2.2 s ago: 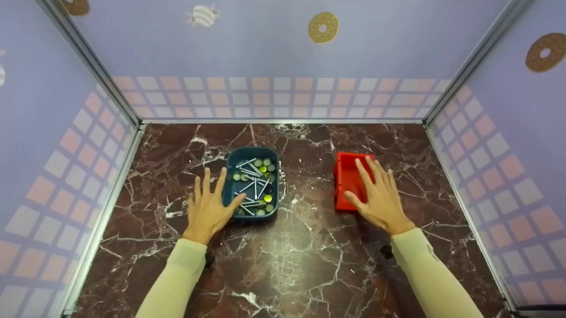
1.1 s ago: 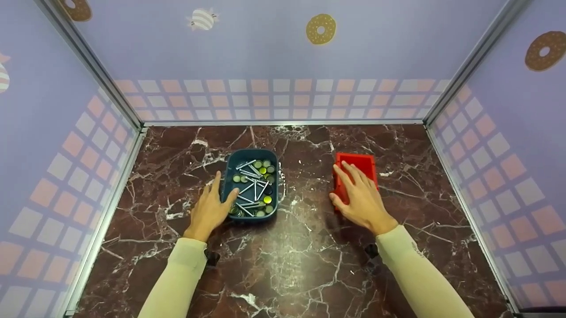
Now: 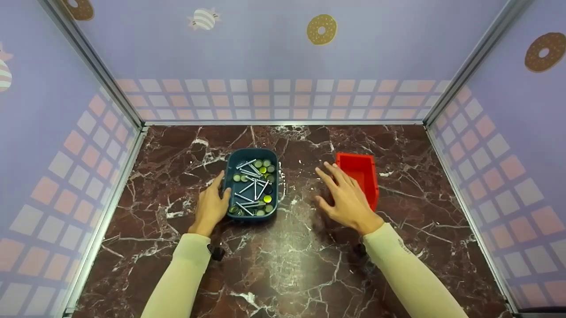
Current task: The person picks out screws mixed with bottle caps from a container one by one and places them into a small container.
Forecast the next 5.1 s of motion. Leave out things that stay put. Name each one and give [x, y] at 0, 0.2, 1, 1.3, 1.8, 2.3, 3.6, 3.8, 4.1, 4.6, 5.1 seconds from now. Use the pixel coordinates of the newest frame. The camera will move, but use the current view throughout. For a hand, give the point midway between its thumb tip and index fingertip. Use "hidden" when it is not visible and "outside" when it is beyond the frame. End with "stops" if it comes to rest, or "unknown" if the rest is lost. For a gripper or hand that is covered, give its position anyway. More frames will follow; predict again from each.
right hand: [313, 179] [310, 179] [295, 184] [285, 185] [264, 187] [248, 194] [249, 199] [248, 198] [250, 198] [252, 198] [253, 191]

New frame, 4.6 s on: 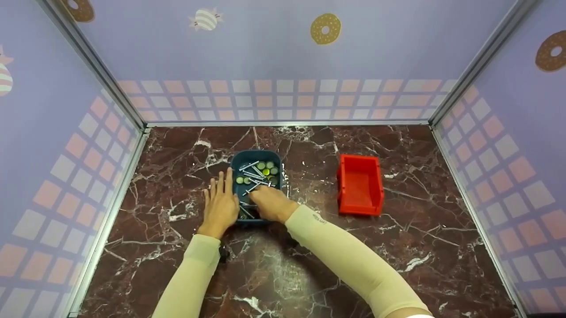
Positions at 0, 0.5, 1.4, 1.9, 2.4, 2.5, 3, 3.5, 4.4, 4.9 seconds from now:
long silver screw: hidden hidden [282, 185] [308, 182] [328, 177] [333, 176] [354, 174] [353, 178] hidden hidden
right hand: [255, 201] [256, 194] [281, 185] [303, 178] [324, 175] [329, 173] [350, 169] [349, 175] [349, 179] [341, 168]

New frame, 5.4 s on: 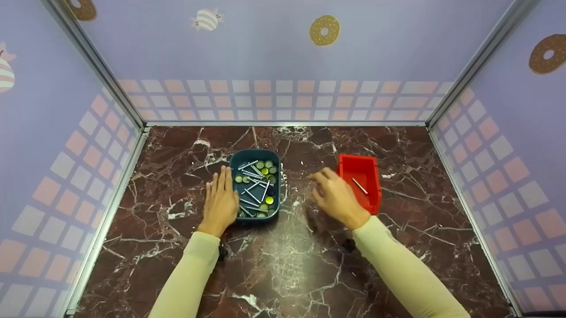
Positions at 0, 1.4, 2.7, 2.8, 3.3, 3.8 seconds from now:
right hand: [308, 180] [250, 200] [254, 197] [256, 197] [256, 196] [256, 191]

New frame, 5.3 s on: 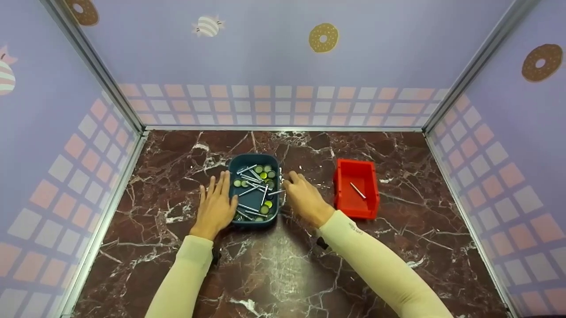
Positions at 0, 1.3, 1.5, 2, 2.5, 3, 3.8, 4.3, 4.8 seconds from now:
long silver screw: [276, 193] [349, 178] [357, 180] [351, 183] [349, 188] stops
right hand: [285, 186] [354, 179] [362, 181] [357, 185] [353, 189] [350, 185] [320, 178] [295, 187] [267, 192]

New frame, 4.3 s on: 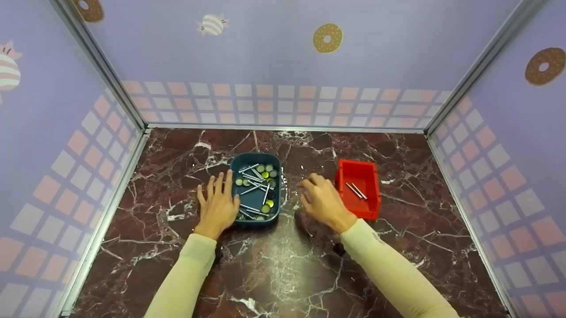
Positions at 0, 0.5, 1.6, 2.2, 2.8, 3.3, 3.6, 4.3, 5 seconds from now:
long silver screw: [265, 194] [265, 194] hidden hidden hidden hidden hidden [267, 183] [288, 181]
right hand: [297, 187] [269, 191] [260, 200] [260, 199] [259, 198] [256, 188] [255, 184] [265, 182] [284, 179]

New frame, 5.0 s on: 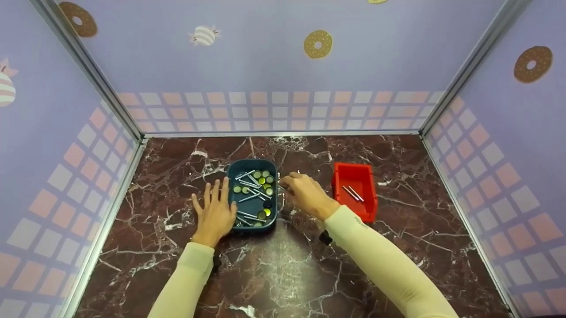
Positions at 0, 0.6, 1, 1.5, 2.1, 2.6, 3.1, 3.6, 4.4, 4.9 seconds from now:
long silver screw: [284, 186] [304, 182] [314, 181] [324, 176] [339, 176] [346, 178] [347, 185] [346, 189] [344, 192] hidden
right hand: [280, 184] [299, 179] [310, 177] [322, 175] [335, 174] [342, 174] [344, 180] [346, 186] [344, 182] [341, 174]

